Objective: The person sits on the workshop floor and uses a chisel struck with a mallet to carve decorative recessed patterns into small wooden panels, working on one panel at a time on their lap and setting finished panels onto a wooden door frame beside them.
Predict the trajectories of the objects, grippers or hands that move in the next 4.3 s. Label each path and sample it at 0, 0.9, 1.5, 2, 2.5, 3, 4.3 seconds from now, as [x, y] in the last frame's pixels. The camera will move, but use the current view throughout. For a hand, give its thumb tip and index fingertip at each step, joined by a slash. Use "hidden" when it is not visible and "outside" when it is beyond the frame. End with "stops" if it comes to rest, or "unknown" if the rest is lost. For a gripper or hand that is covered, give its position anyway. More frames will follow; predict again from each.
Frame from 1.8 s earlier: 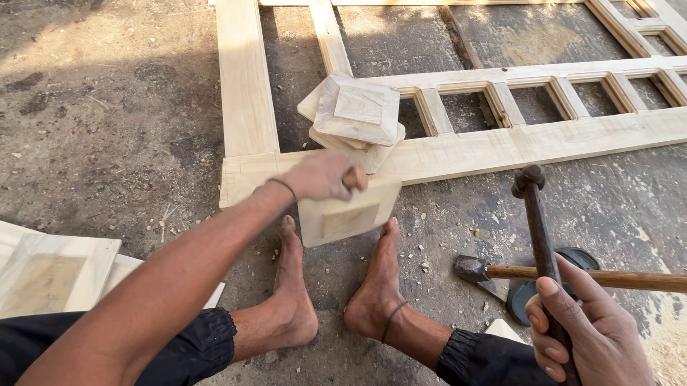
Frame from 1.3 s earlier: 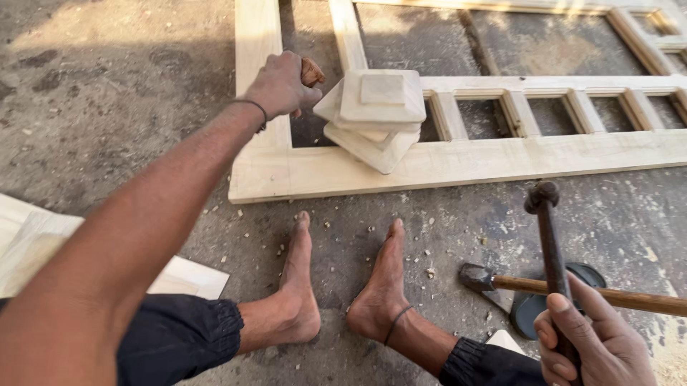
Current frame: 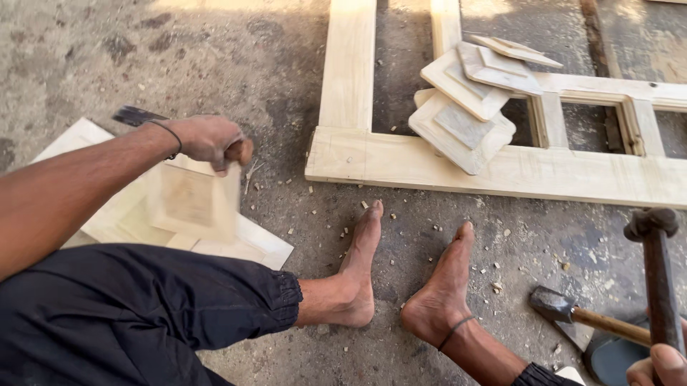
dark-handled ball-peen hammer: [661, 295] [664, 330] [657, 323] [664, 329] [655, 324] [645, 315] [686, 274]
wooden-handled chisel: [193, 135] [408, 171] [360, 191] [360, 193] [385, 172] [481, 152] [483, 178]
small square wooden panel: [193, 199] [443, 218] [423, 227] [428, 232] [423, 226] stops
left hand: [223, 176]/[229, 163] [411, 192]/[424, 177] [367, 218]/[375, 208] [372, 215]/[383, 209] [400, 199]/[402, 195] [546, 149]/[528, 132] [531, 178]/[511, 175]
right hand: [655, 340]/[652, 318] [671, 365]/[671, 326] [663, 356]/[661, 320] [669, 363]/[666, 324] [662, 359]/[664, 324] [648, 349]/[642, 319] outside

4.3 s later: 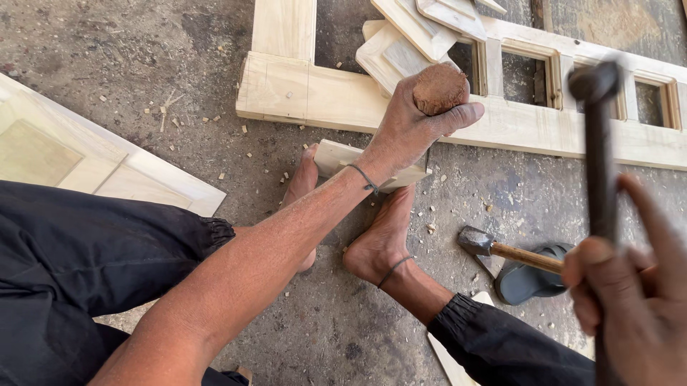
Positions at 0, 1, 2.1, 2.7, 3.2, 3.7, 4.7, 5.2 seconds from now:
dark-handled ball-peen hammer: [601, 204] [553, 177] [591, 205] outside [633, 239] [662, 250] [601, 254] [601, 239]
wooden-handled chisel: [433, 113] [455, 111] [508, 120] [516, 130] [534, 144] [517, 142] [421, 90] [418, 87]
left hand: [480, 112]/[461, 110] [505, 124]/[493, 108] [536, 137]/[533, 120] [549, 146]/[548, 125] [552, 160]/[563, 148] [551, 159]/[549, 139] [470, 95]/[464, 67] [464, 93]/[458, 71]
right hand: [602, 241]/[638, 191] [569, 231]/[582, 178] [578, 241]/[599, 185] [606, 242]/[633, 192] [621, 249]/[649, 205] [654, 271]/outside [606, 266]/[576, 298] [604, 264]/[570, 299]

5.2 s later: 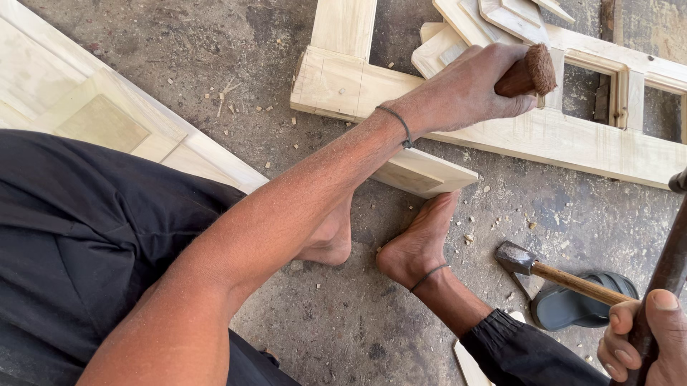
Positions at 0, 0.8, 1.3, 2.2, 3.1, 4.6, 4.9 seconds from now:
dark-handled ball-peen hammer: [668, 273] [619, 199] [636, 249] [580, 248] [536, 154] [512, 132] [594, 142]
wooden-handled chisel: [483, 94] [480, 98] [463, 84] [456, 90] [425, 81] [378, 85] [375, 43]
left hand: [533, 104]/[529, 80] [521, 108]/[520, 78] [514, 89]/[514, 54] [501, 98]/[505, 66] [479, 84]/[474, 59] [425, 57]/[415, 51] [420, 24]/[412, 17]
right hand: [669, 301]/[623, 333] [612, 211]/[629, 158] [653, 186]/[623, 209] [614, 183]/[632, 151] [534, 190]/[542, 130] [496, 145]/[511, 78] [588, 180]/[620, 126]

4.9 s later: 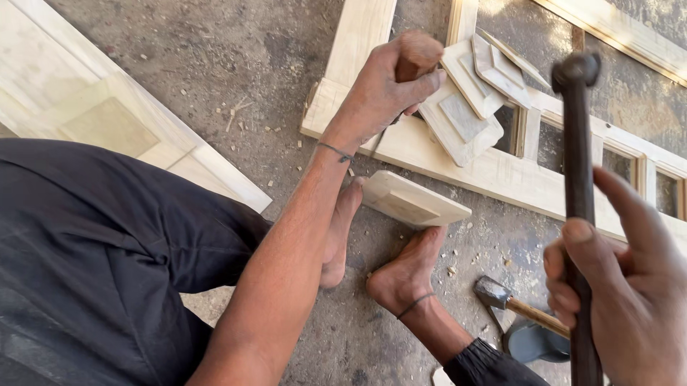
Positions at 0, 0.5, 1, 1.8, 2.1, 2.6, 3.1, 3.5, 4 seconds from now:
dark-handled ball-peen hammer: [580, 198] [602, 300] [610, 306] [593, 296] [602, 298] [611, 308] [602, 304] stops
wooden-handled chisel: [399, 91] [390, 173] [445, 188] [418, 160] [458, 179] [416, 153] [406, 178] [393, 220] [390, 236]
small square wooden panel: [414, 202] [428, 210] [414, 195] [445, 204] [443, 217] [457, 207] [436, 225] [429, 228] [413, 216]
left hand: [441, 82]/[433, 75] [425, 191]/[428, 179] [478, 214]/[474, 209] [440, 189]/[447, 185] [482, 211]/[482, 203] [421, 180]/[436, 174] [434, 230]/[433, 209] [415, 281]/[420, 250] [420, 252]/[424, 237]
right hand: [576, 230]/[599, 188] [607, 318]/[610, 286] [613, 325]/[619, 293] [596, 315]/[604, 288] [604, 316]/[610, 288] [614, 327]/[622, 296] [605, 324]/[614, 291] stops

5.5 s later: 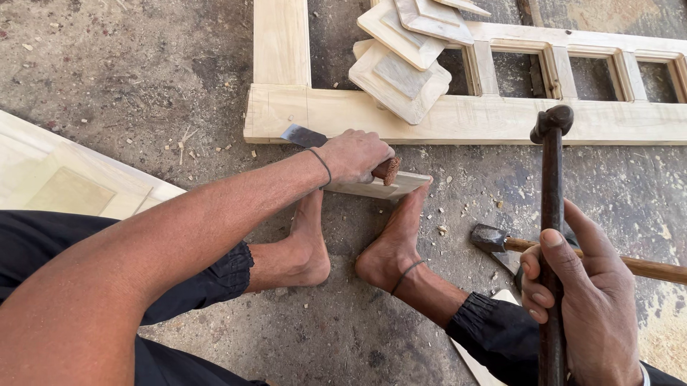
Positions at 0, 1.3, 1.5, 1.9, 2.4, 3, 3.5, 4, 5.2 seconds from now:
dark-handled ball-peen hammer: [552, 220] [543, 214] [541, 215] [572, 265] [561, 261] [471, 185] [540, 186] [521, 250] [551, 231]
wooden-handled chisel: [346, 153] [417, 112] [417, 116] [414, 115] [405, 112] [410, 116] [416, 120] [413, 120] [382, 104]
left hand: [370, 176]/[379, 166] [451, 127]/[441, 101] [453, 132]/[440, 106] [449, 121]/[443, 106] [439, 114]/[430, 100] [438, 122]/[431, 111] [447, 124]/[444, 106] [441, 123]/[438, 115] [423, 98]/[411, 85]
right hand: [555, 238]/[560, 203] [553, 236]/[567, 202] [547, 241]/[559, 208] [572, 194]/[551, 174] [581, 200]/[542, 206] [468, 214]/[492, 163] [485, 201]/[507, 148] [514, 222]/[528, 179] [565, 156]/[537, 189]

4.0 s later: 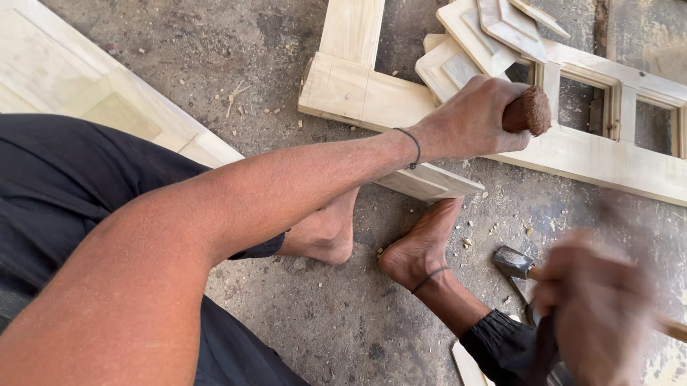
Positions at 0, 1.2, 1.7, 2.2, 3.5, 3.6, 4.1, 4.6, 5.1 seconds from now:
dark-handled ball-peen hammer: [580, 284] [632, 275] [600, 237] [531, 161] [569, 162] [569, 158] [588, 115] [523, 130] [543, 109]
wooden-handled chisel: [488, 127] [465, 103] [457, 93] [438, 89] [424, 75] [421, 74] [427, 78] [423, 76] [411, 80]
left hand: [518, 136]/[517, 127] [512, 107]/[503, 90] [507, 94]/[497, 84] [486, 83]/[469, 79] [482, 48]/[471, 41] [480, 46]/[470, 39] [484, 53]/[473, 44] [474, 51]/[458, 54] [464, 48]/[454, 50]
right hand: [580, 255]/[604, 215] [674, 202]/[625, 228] [582, 185]/[590, 177] [529, 178]/[547, 126] [570, 195]/[605, 142] [568, 192]/[604, 137] [539, 146]/[550, 103] [539, 149]/[544, 125] [532, 127]/[548, 67]

